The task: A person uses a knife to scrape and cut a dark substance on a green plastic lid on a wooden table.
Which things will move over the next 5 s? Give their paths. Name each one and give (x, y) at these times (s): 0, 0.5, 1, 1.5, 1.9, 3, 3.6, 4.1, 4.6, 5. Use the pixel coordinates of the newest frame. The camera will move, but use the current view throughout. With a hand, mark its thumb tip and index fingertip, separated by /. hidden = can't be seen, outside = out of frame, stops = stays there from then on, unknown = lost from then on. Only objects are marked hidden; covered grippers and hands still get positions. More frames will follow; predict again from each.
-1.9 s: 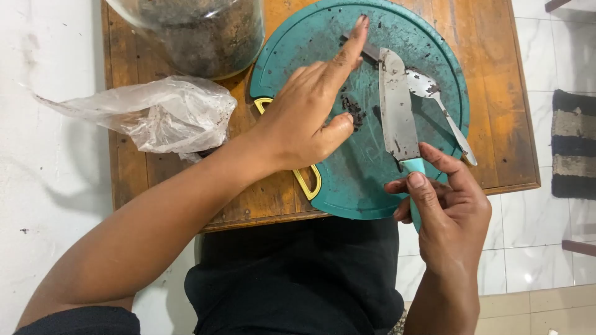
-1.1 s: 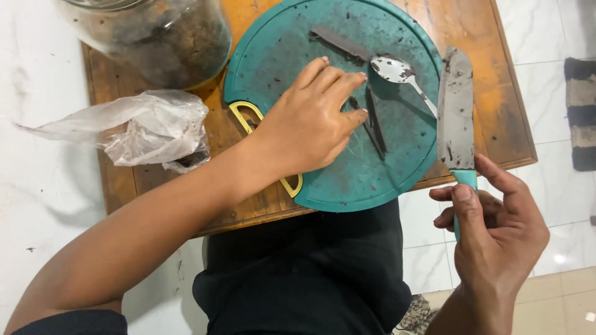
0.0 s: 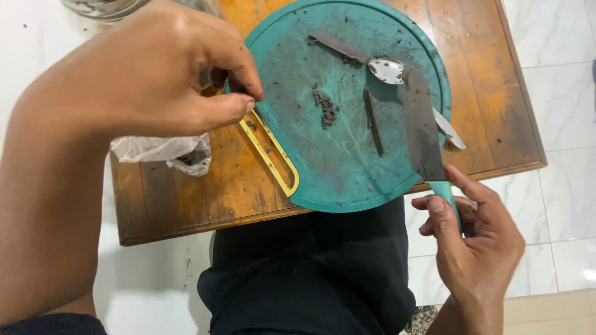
knife with teal handle: (426, 152) (379, 161) (331, 155) (323, 154) (321, 154) (326, 142) (327, 138) (321, 135) (319, 134) (315, 136)
left hand: (244, 100)/(252, 101) (288, 114)/(310, 93) (290, 121)/(293, 116) (285, 116)/(280, 123) (293, 116)/(285, 122) (291, 119)/(284, 128) (287, 113)/(278, 121) (289, 117)/(280, 125) (290, 119)/(285, 121) (291, 121)/(287, 122)
right hand: (434, 196)/(451, 168) (389, 200)/(400, 171) (346, 192)/(346, 164) (336, 189)/(336, 161) (336, 189)/(335, 163) (346, 176)/(339, 152) (342, 172)/(339, 142) (338, 169)/(334, 142) (336, 170)/(329, 145) (334, 172)/(327, 149)

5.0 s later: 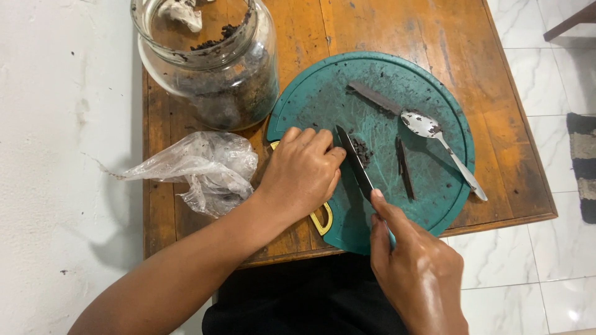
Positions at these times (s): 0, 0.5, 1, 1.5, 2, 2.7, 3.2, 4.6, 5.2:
right hand: (381, 217)/(375, 195) (381, 218)/(375, 195) (377, 216)/(374, 192) (377, 216)/(371, 193) (375, 211)/(371, 188) (374, 207)/(373, 184) (376, 209)/(375, 185) (369, 207)/(368, 183) (375, 216)/(374, 192)

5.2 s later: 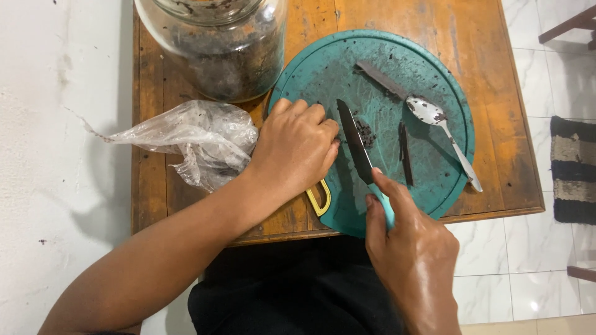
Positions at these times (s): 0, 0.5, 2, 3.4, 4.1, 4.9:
knife with teal handle: (361, 162) (374, 174) (400, 132) (391, 123) (394, 118) (381, 117)
left hand: (336, 141)/(323, 141) (327, 135)/(328, 130) (349, 103)/(349, 102) (322, 102)/(331, 111) (322, 101)/(330, 113) (306, 97)/(313, 109)
right hand: (375, 199)/(377, 174) (386, 211)/(390, 184) (418, 141)/(419, 129) (413, 129)/(409, 122) (427, 122)/(413, 117) (401, 120)/(398, 124)

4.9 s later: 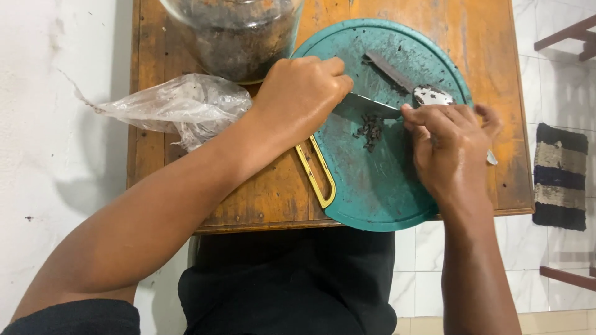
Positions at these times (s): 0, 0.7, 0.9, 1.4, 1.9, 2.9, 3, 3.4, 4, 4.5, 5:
knife with teal handle: (391, 111) (390, 115) (396, 110) (394, 113) (387, 117) (391, 118) (382, 117) (390, 125) (384, 130) (388, 123) (406, 117)
left hand: (316, 85)/(323, 98) (312, 87)/(319, 104) (309, 88)/(315, 106) (310, 88)/(317, 107) (307, 85)/(313, 104) (306, 91)/(313, 111) (308, 86)/(311, 108) (302, 98)/(314, 115) (308, 97)/(312, 113) (300, 98)/(313, 115) (323, 98)/(328, 116)
right hand: (411, 116)/(407, 120) (417, 118)/(407, 114) (412, 109)/(415, 115) (414, 112)/(413, 118) (404, 119)/(405, 118) (408, 115)/(407, 121) (399, 125)/(396, 131) (410, 124)/(406, 126) (411, 136)/(394, 141) (411, 131)/(400, 135) (432, 113)/(422, 123)

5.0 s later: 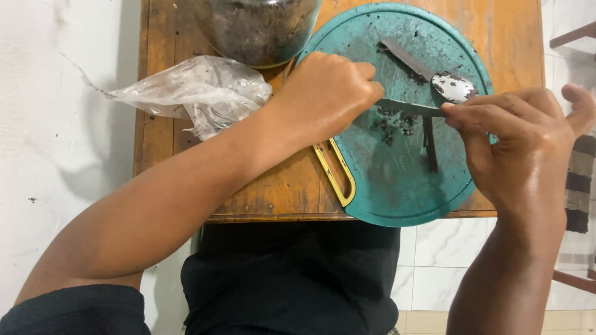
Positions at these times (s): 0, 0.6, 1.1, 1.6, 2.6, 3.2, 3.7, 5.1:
knife with teal handle: (430, 111) (416, 107) (418, 117) (413, 113) (417, 116) (421, 114) (419, 104) (421, 104)
right hand: (458, 107)/(447, 118) (437, 115)/(431, 119) (446, 128)/(428, 127) (434, 122)/(425, 124) (439, 121)/(431, 120) (445, 114)/(440, 115) (441, 107)/(429, 109) (448, 104)/(437, 104)

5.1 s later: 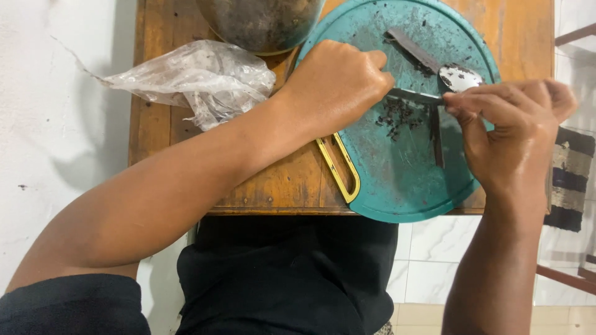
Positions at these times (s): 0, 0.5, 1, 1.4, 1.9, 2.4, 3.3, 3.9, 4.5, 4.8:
knife with teal handle: (431, 100) (436, 95) (432, 98) (432, 98) (440, 93) (440, 93) (439, 89) (438, 97) stops
left hand: (353, 75)/(353, 97) (353, 74)/(352, 97) (352, 76)/(352, 101) (359, 76)/(358, 98) (334, 74)/(350, 92) (355, 71)/(373, 78) (367, 75)/(374, 77) (368, 77)/(377, 84) (348, 74)/(360, 94) (348, 76)/(353, 97)
right hand: (458, 100)/(448, 100) (463, 93)/(451, 98) (454, 92)/(447, 98) (461, 102)/(447, 102) (491, 126)/(486, 125) (446, 125)/(451, 126) (439, 122)/(428, 109) (460, 103)/(469, 82) (466, 106)/(455, 95) (457, 106)/(451, 95)

